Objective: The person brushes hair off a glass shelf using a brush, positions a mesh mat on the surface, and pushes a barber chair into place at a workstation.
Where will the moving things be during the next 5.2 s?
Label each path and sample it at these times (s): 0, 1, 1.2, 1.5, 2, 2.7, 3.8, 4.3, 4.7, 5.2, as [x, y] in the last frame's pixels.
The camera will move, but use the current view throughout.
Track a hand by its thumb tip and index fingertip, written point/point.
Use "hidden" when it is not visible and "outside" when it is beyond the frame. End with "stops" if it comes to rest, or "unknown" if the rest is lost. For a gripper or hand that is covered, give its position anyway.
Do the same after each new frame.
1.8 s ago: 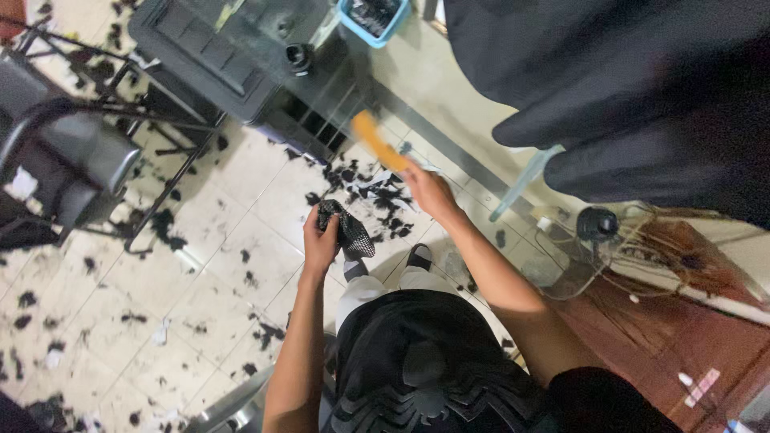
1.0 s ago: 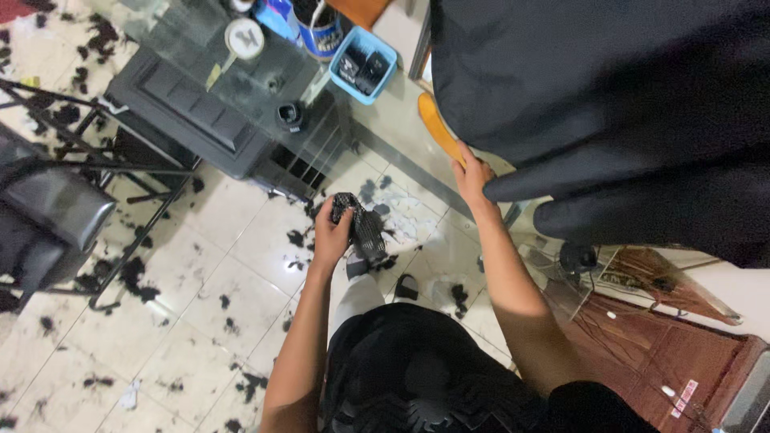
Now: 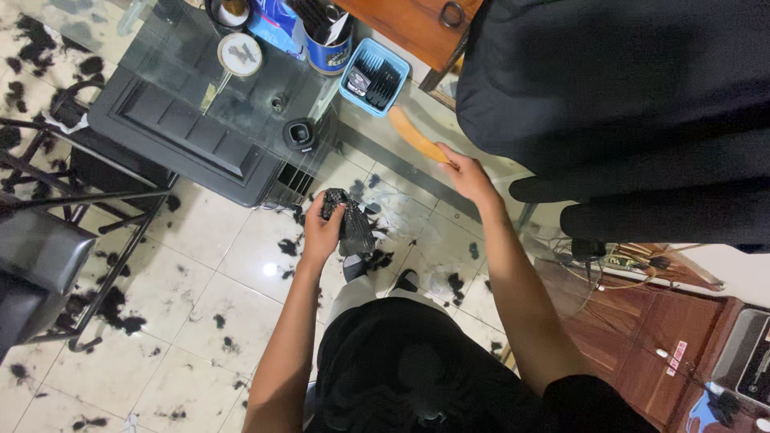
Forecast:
orange wooden-handled brush: [417, 137] [403, 202] [387, 252] [472, 250] [573, 281] [632, 261] [620, 265] [698, 297] [676, 293] [680, 282]
black mesh mat: [350, 223] [370, 316] [391, 317] [440, 315] [529, 317] [586, 321] [588, 318] [604, 325] [606, 324] [597, 326]
left hand: [344, 205]/[343, 198] [356, 303]/[351, 294] [376, 303]/[374, 297] [433, 295]/[432, 286] [533, 303]/[534, 296] [587, 307]/[586, 299] [587, 302]/[587, 296] [610, 306]/[609, 301] [611, 306]/[611, 302] [599, 306]/[600, 303]
right hand: [442, 165]/[440, 143] [428, 234]/[426, 211] [419, 271]/[412, 249] [492, 279]/[496, 263] [588, 315]/[586, 301] [647, 295]/[648, 276] [644, 299]/[643, 281] [697, 333]/[704, 316] [677, 330]/[689, 314] [675, 319]/[684, 306]

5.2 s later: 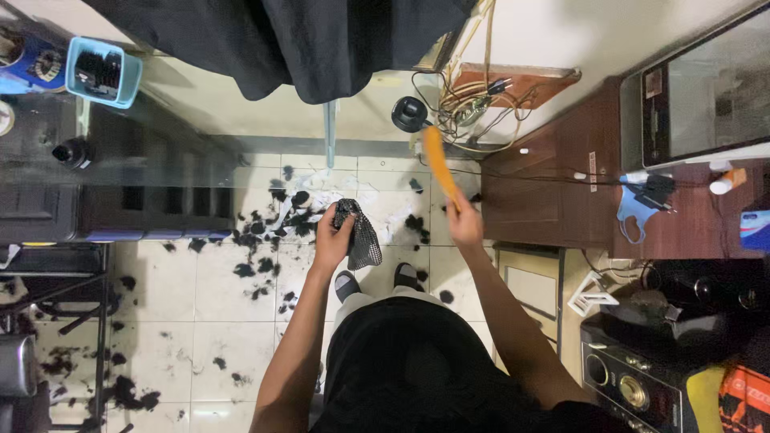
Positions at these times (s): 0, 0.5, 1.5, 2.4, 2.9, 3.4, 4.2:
orange wooden-handled brush: [439, 165] [418, 170] [257, 200] [161, 252] [163, 227] [139, 210] [175, 287]
black mesh mat: [360, 235] [364, 236] [243, 317] [140, 349] [137, 335] [141, 331] [13, 337]
left hand: [353, 215]/[354, 212] [357, 218]/[357, 212] [223, 307]/[219, 300] [119, 336]/[108, 334] [132, 320]/[119, 322] [113, 303]/[114, 301] outside
right hand: [449, 200]/[456, 185] [435, 204]/[439, 184] [288, 210]/[286, 196] [195, 263]/[189, 270] [189, 278]/[199, 275] [175, 266]/[180, 261] [196, 298]/[208, 297]

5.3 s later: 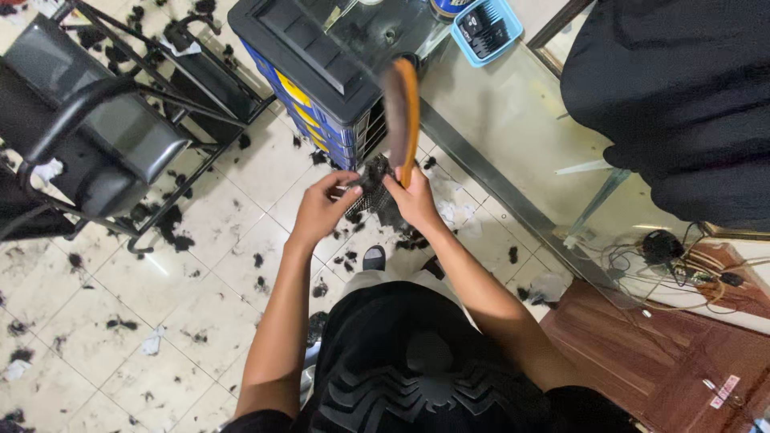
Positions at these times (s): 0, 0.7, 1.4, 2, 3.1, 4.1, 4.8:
orange wooden-handled brush: [404, 118] [457, 125] [437, 124] [513, 99] [430, 143] [459, 192] [571, 195]
black mesh mat: [375, 192] [381, 185] [384, 191] [401, 144] [390, 176] [425, 225] [500, 268]
left hand: [359, 191]/[356, 180] [358, 196]/[355, 190] [327, 192]/[328, 185] [348, 158]/[347, 154] [356, 189]/[352, 195] [393, 218]/[387, 214] [507, 239]/[499, 224]
right hand: [385, 177]/[396, 174] [400, 175]/[412, 177] [427, 179]/[433, 177] [451, 148]/[456, 137] [422, 190]/[423, 191] [469, 239]/[471, 226] [577, 243]/[576, 234]

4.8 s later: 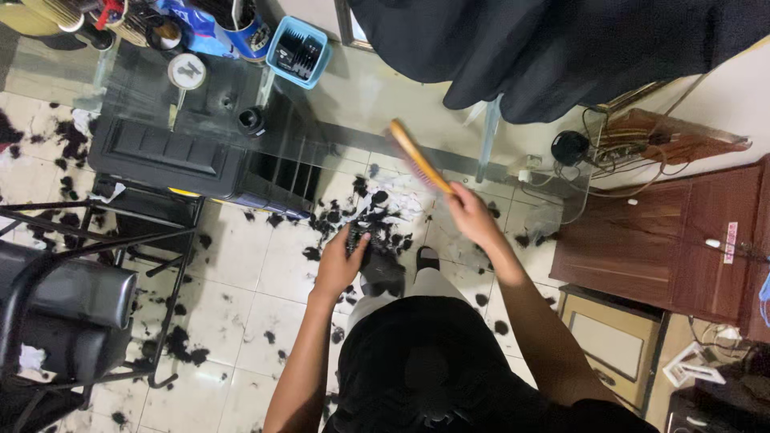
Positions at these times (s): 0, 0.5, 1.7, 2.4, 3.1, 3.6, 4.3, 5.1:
orange wooden-handled brush: [420, 160] [475, 121] [398, 100] [493, 112] [394, 103] [386, 176] [485, 140] [306, 308]
black mesh mat: [378, 262] [395, 196] [359, 235] [384, 221] [364, 246] [384, 230] [440, 213] [328, 364]
left hand: [367, 236]/[359, 225] [394, 199]/[385, 197] [357, 224]/[350, 228] [388, 212]/[379, 204] [364, 232]/[358, 237] [384, 224]/[378, 223] [432, 205]/[425, 207] [323, 341]/[322, 345]
right hand: [447, 198]/[446, 189] [493, 150]/[492, 129] [441, 125]/[428, 105] [515, 142]/[515, 121] [433, 122]/[422, 109] [431, 195]/[418, 179] [506, 179]/[509, 158] [353, 325]/[343, 306]

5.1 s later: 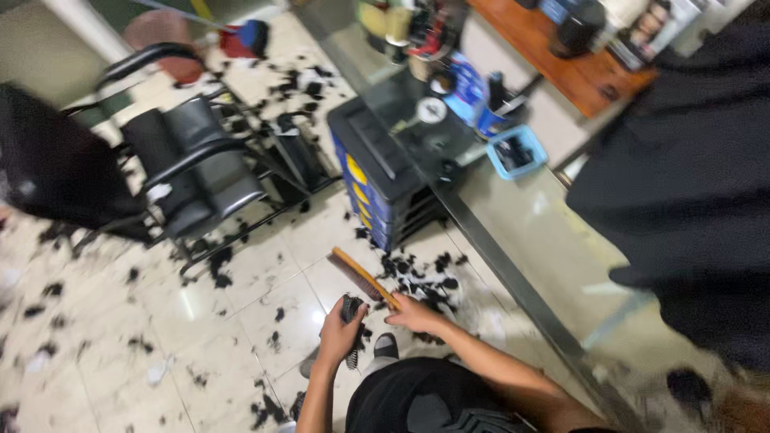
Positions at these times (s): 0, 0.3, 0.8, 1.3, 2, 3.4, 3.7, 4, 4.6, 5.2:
orange wooden-handled brush: [365, 278] [407, 264] [528, 293] [576, 355] [608, 366] [696, 360] [719, 357] [704, 361] [691, 373] [691, 373]
black mesh mat: [351, 327] [391, 324] [509, 346] [544, 423] [562, 374] [621, 246] [613, 247] [597, 248] [590, 258] [591, 254]
left hand: [364, 308]/[358, 310] [404, 303]/[402, 298] [508, 355]/[528, 317] [588, 412]/[576, 392] [544, 352]/[546, 341] [570, 251]/[581, 234] [555, 232]/[559, 229] [537, 223]/[536, 216] [509, 228]/[510, 220] [563, 249]/[580, 220]
right hand: [385, 322]/[388, 304] [402, 318]/[407, 303] [511, 347]/[518, 349] [551, 427]/[569, 411] [607, 431]/[624, 431] [680, 391]/[697, 386] [697, 382]/[718, 374] [691, 367]/[714, 361] [660, 346]/[660, 350] [677, 321]/[701, 325]

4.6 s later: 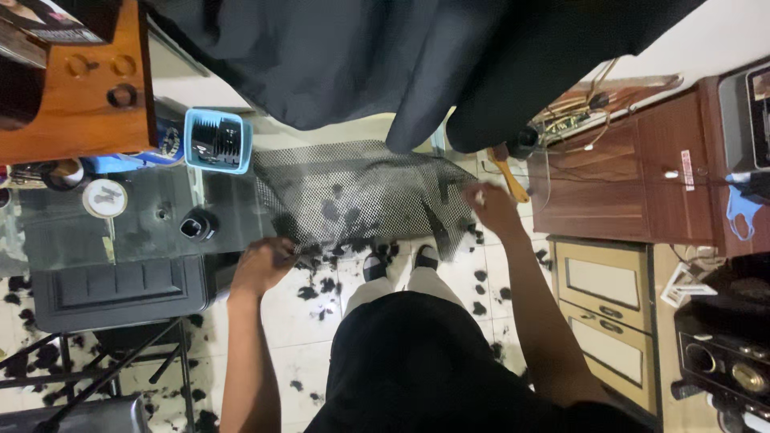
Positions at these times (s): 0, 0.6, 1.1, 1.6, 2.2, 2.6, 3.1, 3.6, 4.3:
black mesh mat: [365, 198] [364, 192] [364, 194] [370, 190] [348, 189] [357, 199] [353, 201] [356, 195] [354, 195]
left hand: [295, 256]/[291, 245] [347, 209]/[329, 175] [346, 200]/[322, 165] [349, 182]/[326, 149] [250, 196]/[233, 189] [321, 218]/[303, 191] [318, 205]/[291, 176] [325, 202]/[297, 172] [340, 186]/[309, 155]
right hand: [463, 196]/[467, 194] [451, 167]/[463, 154] [411, 196]/[422, 167] [412, 183]/[426, 154] [413, 186]/[428, 158] [411, 193]/[424, 165] [414, 196]/[428, 167] [420, 184]/[441, 154] [421, 170]/[441, 152]

